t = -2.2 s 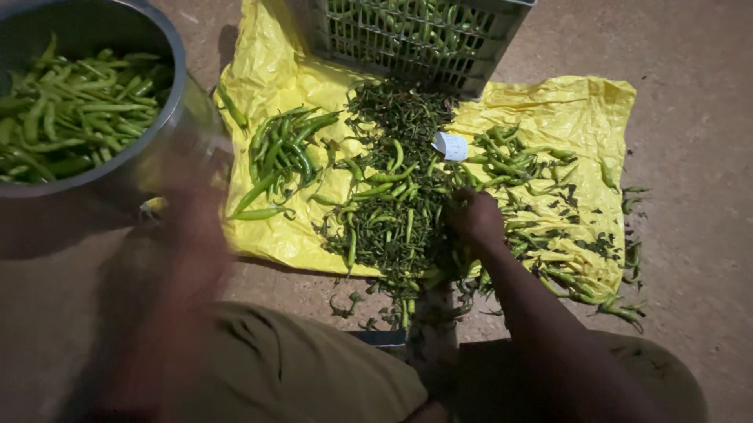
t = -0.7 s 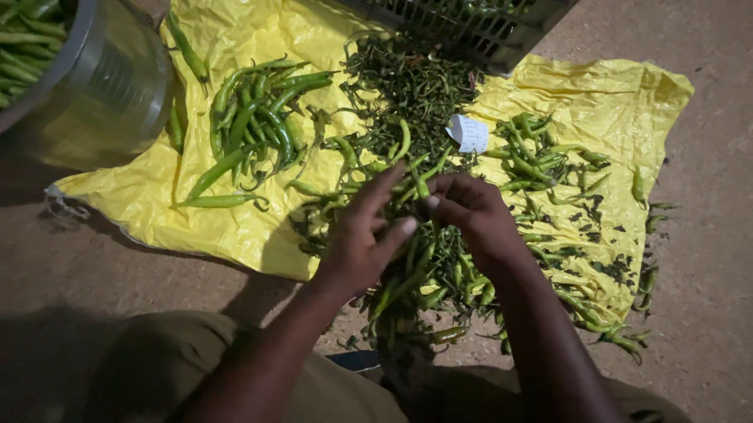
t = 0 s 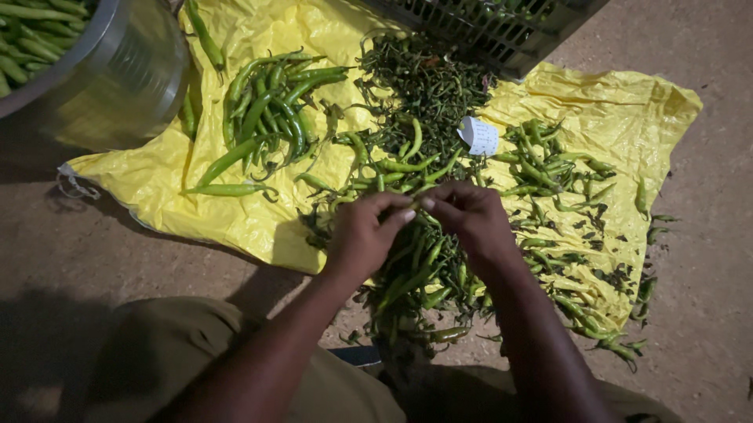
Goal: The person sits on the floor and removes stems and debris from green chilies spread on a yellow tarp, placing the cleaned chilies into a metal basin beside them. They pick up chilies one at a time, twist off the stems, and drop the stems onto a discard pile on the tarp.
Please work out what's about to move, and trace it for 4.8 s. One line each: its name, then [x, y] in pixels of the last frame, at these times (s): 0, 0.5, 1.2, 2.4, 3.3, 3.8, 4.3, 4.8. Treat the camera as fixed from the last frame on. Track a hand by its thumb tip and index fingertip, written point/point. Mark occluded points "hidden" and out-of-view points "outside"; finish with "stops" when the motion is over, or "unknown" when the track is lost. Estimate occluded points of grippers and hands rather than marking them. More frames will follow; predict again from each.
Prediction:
small light green chili: [407, 204] [391, 209] [392, 212] [389, 215] [371, 203] [390, 217] [383, 203] [399, 225]
bunch of green chilies: hidden hidden hidden hidden [386, 195] [398, 212] [382, 207] [401, 222]
left hand: [411, 214]/[410, 202] [418, 224]/[414, 209] [417, 217]/[415, 223] [416, 212]/[412, 214] [402, 193]/[393, 199] [401, 222]/[399, 218] [384, 214]/[372, 206] [401, 233]/[401, 218]
right hand: [428, 203]/[424, 203] [453, 187]/[443, 183] [441, 193]/[451, 198] [438, 197]/[444, 200] [406, 210]/[409, 203] [419, 201]/[419, 212] [439, 187]/[449, 195] [428, 198]/[425, 195]

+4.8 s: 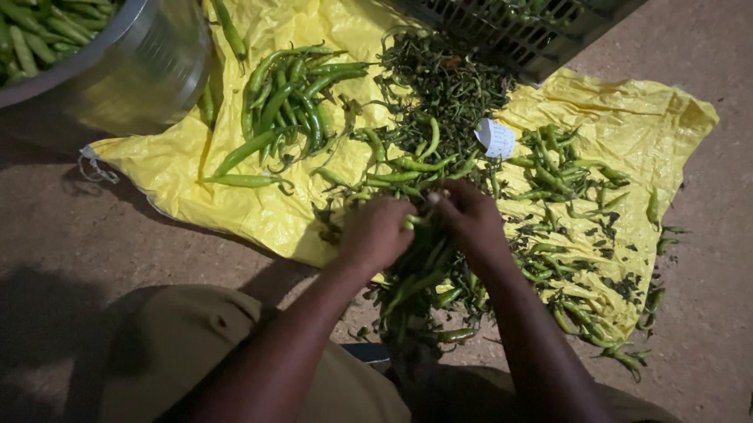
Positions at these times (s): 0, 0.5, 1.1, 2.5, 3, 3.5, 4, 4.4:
small light green chili: [407, 224] [414, 229] [378, 190] hidden hidden hidden hidden hidden
bunch of green chilies: [409, 221] [415, 225] [398, 193] [406, 198] [362, 178] [399, 201] [389, 199] [380, 191]
left hand: [409, 232]/[410, 217] [423, 236]/[419, 216] [407, 193]/[421, 180] [420, 206]/[421, 186] [386, 175]/[384, 181] [413, 215]/[408, 196] [415, 213]/[408, 202] [406, 198]/[399, 196]
right hand: [439, 198]/[435, 195] [446, 202]/[448, 205] [444, 219]/[443, 217] [454, 191]/[464, 195] [423, 213]/[433, 211] [434, 205]/[434, 209] [444, 187]/[445, 205] [414, 203]/[407, 206]

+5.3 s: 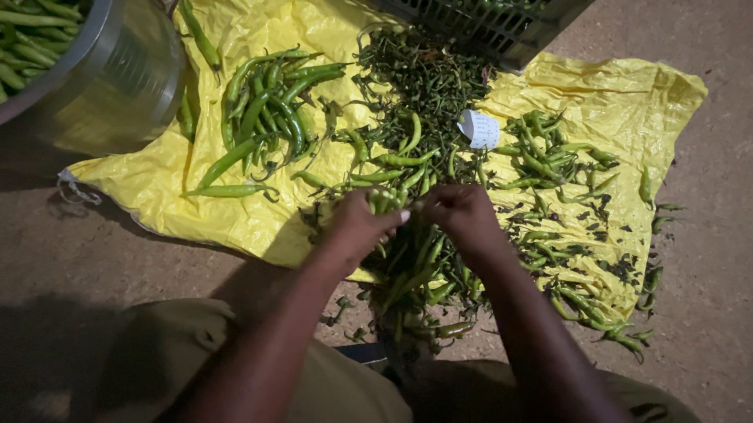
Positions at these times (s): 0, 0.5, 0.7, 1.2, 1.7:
bunch of green chilies: [386, 203] [377, 193] [370, 188] [361, 181] [388, 196]
left hand: [404, 216]/[390, 199] [404, 207]/[391, 190] [395, 204]/[394, 192] [384, 180]/[381, 178] [411, 208]/[392, 193]
right hand: [420, 209]/[418, 212] [463, 181]/[471, 194] [440, 214]/[457, 222] [447, 178]/[445, 181] [432, 194]/[427, 196]

